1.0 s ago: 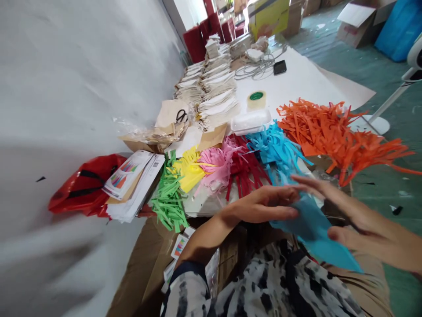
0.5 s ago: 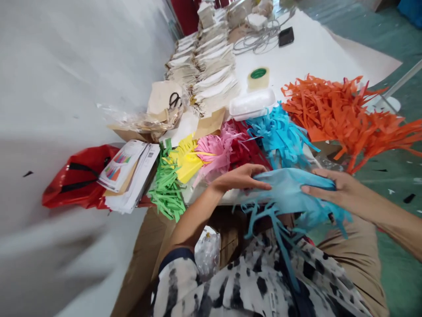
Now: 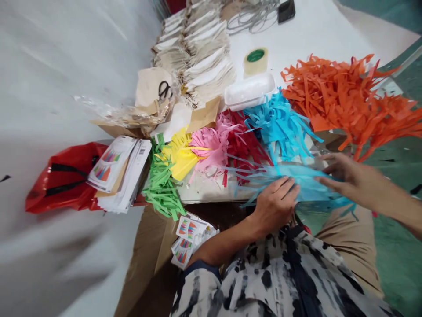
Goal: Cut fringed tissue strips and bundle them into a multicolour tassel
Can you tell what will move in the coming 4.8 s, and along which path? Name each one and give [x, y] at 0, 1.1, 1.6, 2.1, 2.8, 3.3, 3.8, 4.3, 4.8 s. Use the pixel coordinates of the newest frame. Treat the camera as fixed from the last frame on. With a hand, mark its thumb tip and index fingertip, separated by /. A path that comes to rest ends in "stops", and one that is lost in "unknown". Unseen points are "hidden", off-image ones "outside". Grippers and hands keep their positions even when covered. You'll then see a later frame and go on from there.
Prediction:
light blue fringed tissue sheet: [305, 183] [294, 180] [292, 180] [303, 180] [288, 180] [303, 177] [295, 176] [293, 175] [295, 172]
left hand: [298, 202]/[300, 186] [278, 182]/[273, 181] [271, 180]/[270, 166] [307, 213]/[302, 183] [252, 193]/[251, 193] [297, 190]/[298, 179] [284, 183]/[279, 183] [278, 175]/[272, 178] [285, 184]/[296, 179]
right hand: [325, 173]/[328, 155] [306, 178]/[312, 174] [306, 177]/[313, 176] [306, 174]/[316, 173] [320, 197]/[308, 186] [314, 190]/[307, 183] [313, 180]/[316, 176] [308, 172]/[320, 174] [312, 179]/[299, 174]

